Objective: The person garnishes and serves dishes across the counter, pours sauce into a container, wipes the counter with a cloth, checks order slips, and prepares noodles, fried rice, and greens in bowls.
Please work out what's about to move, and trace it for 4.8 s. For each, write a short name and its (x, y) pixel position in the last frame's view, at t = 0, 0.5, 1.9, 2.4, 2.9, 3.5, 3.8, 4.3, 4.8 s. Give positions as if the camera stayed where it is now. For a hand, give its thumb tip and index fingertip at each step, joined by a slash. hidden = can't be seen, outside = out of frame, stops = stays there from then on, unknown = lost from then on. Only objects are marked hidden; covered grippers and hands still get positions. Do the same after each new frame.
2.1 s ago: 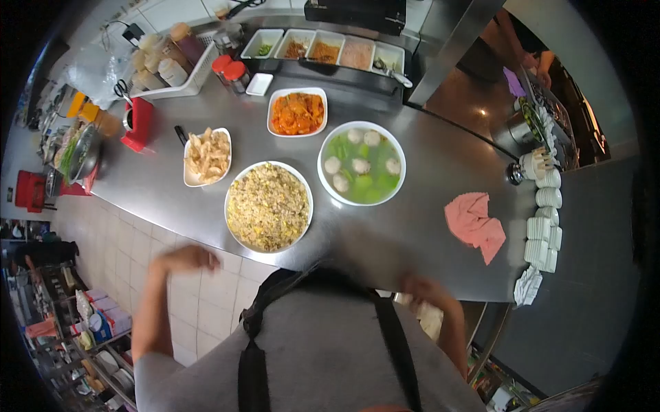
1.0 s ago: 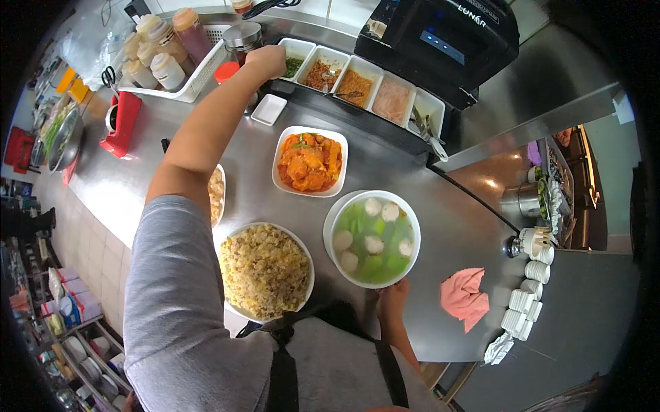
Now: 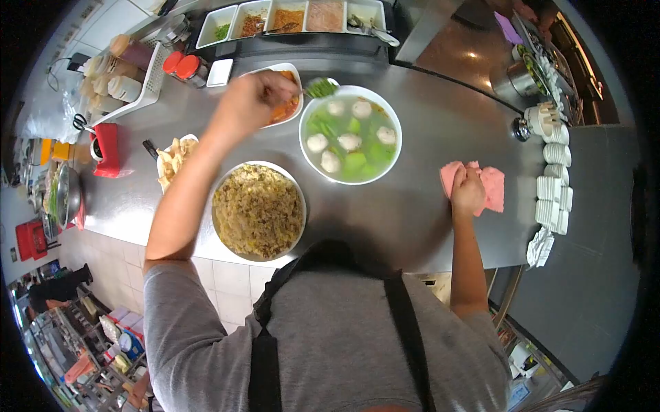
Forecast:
pink cloth: (478, 185) (476, 183) (478, 183) (476, 184) (476, 182) (475, 174) (464, 179) (431, 226) (324, 186)
small metal spoon: (311, 90) (267, 43) hidden hidden hidden hidden hidden hidden hidden
small metal spoon: hidden hidden (251, 23) (237, 18) (329, 102) (249, 24) hidden hidden hidden
left hand: (277, 94)/(288, 90) (241, 61)/(247, 54) (242, 24)/(237, 25) (221, 20)/(229, 17) (286, 104)/(307, 93) (238, 22)/(237, 12) (384, 143)/(404, 126) (416, 284)/(415, 261) (306, 170)/(300, 155)
right hand: (462, 167)/(465, 172) (462, 170)/(465, 165) (460, 168)/(460, 166) (460, 169)/(461, 166) (461, 170)/(463, 169) (460, 160)/(462, 161) (455, 180)/(453, 177) (481, 206)/(477, 190) (405, 170)/(390, 96)

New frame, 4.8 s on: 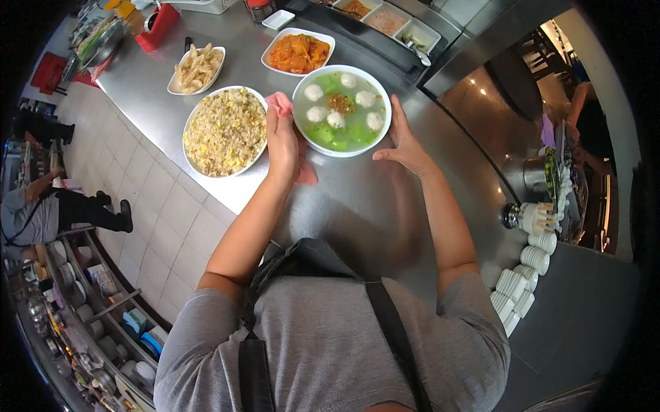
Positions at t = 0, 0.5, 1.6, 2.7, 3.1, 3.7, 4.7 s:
white bowl of meatball soup: (341, 110) (345, 104) (366, 139) (370, 148) (377, 157) (376, 160) (441, 161)
white underplate: hidden hidden (355, 187) (363, 200) (359, 209) (364, 208) (394, 188)
pink cloth: (293, 139) (295, 109) (314, 124) (319, 162) (316, 153) (322, 161) (356, 165)
left hand: (285, 111)/(290, 100) (289, 94)/(299, 83) (332, 94)/(336, 105) (328, 166)/(327, 152) (330, 144)/(331, 138) (348, 175)/(336, 152) (357, 151)/(372, 137)
right hand: (372, 161)/(396, 97) (372, 151)/(384, 81) (381, 185)/(420, 128) (366, 198)/(419, 153) (360, 227)/(407, 193) (384, 206)/(427, 156) (417, 199)/(416, 196)

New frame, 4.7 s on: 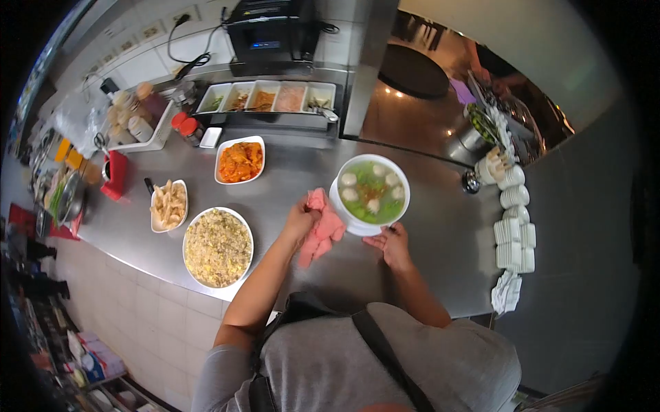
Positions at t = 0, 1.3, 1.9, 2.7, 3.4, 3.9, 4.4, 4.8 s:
white bowl of meatball soup: (372, 191) (396, 69) stops
white underplate: (359, 227) (379, 79) stops
pink cloth: (322, 227) (176, 300) (176, 262) (189, 229) stops
round bowl of fried rice: (218, 247) (218, 247) (223, 247) (310, 209) stops
white rice paddle: (328, 113) (328, 113) (328, 113) (281, 145) (233, 183) (228, 201) (214, 208) (228, 180)
small metal tongs: hidden hidden hidden hidden (292, 108) (298, 110) (267, 103) (272, 109)
left hand: (319, 216)/(324, 200) (184, 291)/(186, 287) (189, 227)/(195, 224) (331, 117)/(335, 111) (221, 203)/(229, 194) (235, 227)/(236, 212) (221, 234)/(221, 220) (215, 207)/(215, 191)
right hand: (383, 223)/(382, 222) (406, 149)/(406, 146) (243, 214)/(248, 218) (352, 207)/(352, 205) (351, 206)/(349, 202) (301, 107)/(307, 105) (270, 110)/(277, 109) (276, 120)/(281, 107)

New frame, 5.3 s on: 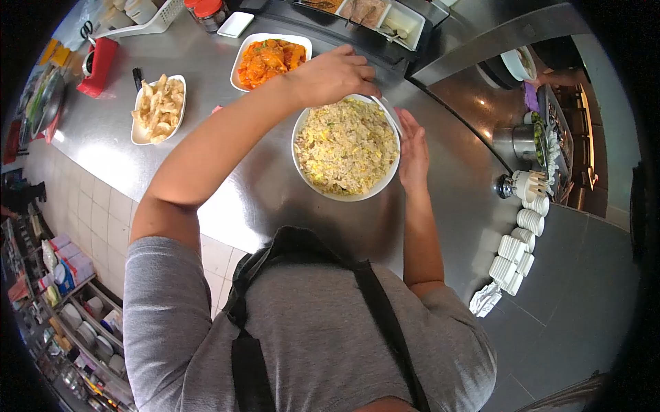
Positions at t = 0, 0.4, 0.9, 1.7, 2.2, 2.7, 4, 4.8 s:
round bowl of fried rice: (345, 147) (345, 147) (345, 147) (345, 147) (345, 147) (345, 147) (345, 147) (380, 183)
white rice paddle: (384, 109) (359, 109) (330, 110) (309, 144) (303, 149) (360, 135) (332, 174) (400, 21)
left hand: (353, 91)/(376, 92) (321, 106)/(346, 100) (290, 127)/(317, 109) (274, 188)/(290, 158) (286, 196)/(289, 169) (352, 176)/(366, 163) (280, 195)/(314, 184) (407, 29)/(402, 28)

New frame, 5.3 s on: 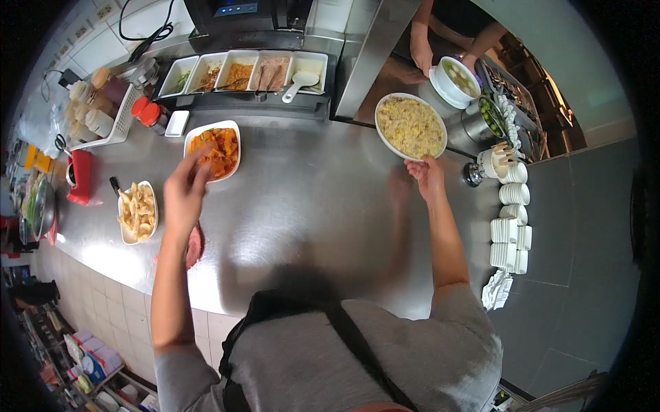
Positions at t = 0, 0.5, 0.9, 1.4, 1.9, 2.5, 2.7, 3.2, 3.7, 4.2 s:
pink cloth: (193, 245) (193, 245) (191, 245) (189, 255) (187, 257) (180, 259) (174, 261) (176, 261) (166, 252) (136, 258)
round bowl of fried rice: (410, 127) (432, 37) (432, 37) (432, 37) (432, 37) (432, 37) (432, 37) (432, 37) (432, 37) hidden
square dish of orange food: (213, 151) (213, 151) (210, 154) (344, 163) (396, 102) (380, 93) (380, 93) (380, 93) (380, 93) hidden
square dish of pale fried pieces: (137, 212) (137, 212) (137, 212) (137, 212) (137, 212) (137, 212) (137, 212) (164, 191) (256, 188) (171, 119)
left hand: (207, 167)/(209, 150) (156, 271)/(156, 260) (192, 274)/(183, 272) (196, 279)/(184, 287) (194, 279)/(184, 286) (191, 277)/(181, 281) (190, 277)/(179, 282) (189, 276)/(178, 280) (172, 261)/(160, 263) (159, 137)/(147, 137)
right hand: (423, 156)/(415, 153) (386, 124)/(381, 132) (229, 173)/(231, 156) (362, 186)/(360, 181) (388, 117)/(379, 121) (184, 190)/(180, 180) (149, 180)/(154, 179) (192, 168)/(194, 161) (297, 169)/(295, 162) (218, 117)/(223, 111)

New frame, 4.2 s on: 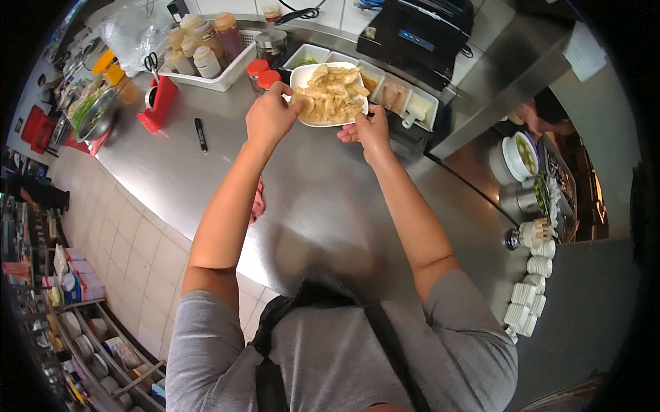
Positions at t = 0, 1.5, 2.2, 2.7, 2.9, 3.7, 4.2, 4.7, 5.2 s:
square dish of pale fried pieces: (329, 95) (328, 170) (348, 179) (332, 186) (315, 193) stops
small metal tongs: (391, 100) hidden (382, 90) (228, 202) (232, 201) (315, 167) (294, 203) (321, 156) (318, 188)
left hand: (303, 103)/(286, 97) (388, 99)/(385, 97) (366, 106)/(367, 90) (214, 197)/(214, 192) (215, 211)/(217, 208) (295, 175)/(302, 160) (264, 213)/(287, 195) (305, 156)/(311, 145) (285, 191)/(300, 180)
right hand: (356, 113)/(359, 110) (342, 180)/(347, 177) (370, 202)/(373, 196) (360, 204)/(362, 197) (346, 206)/(347, 200) (365, 193)/(371, 182) (373, 210)/(375, 206) (394, 361)/(389, 367) (380, 323)/(377, 329)

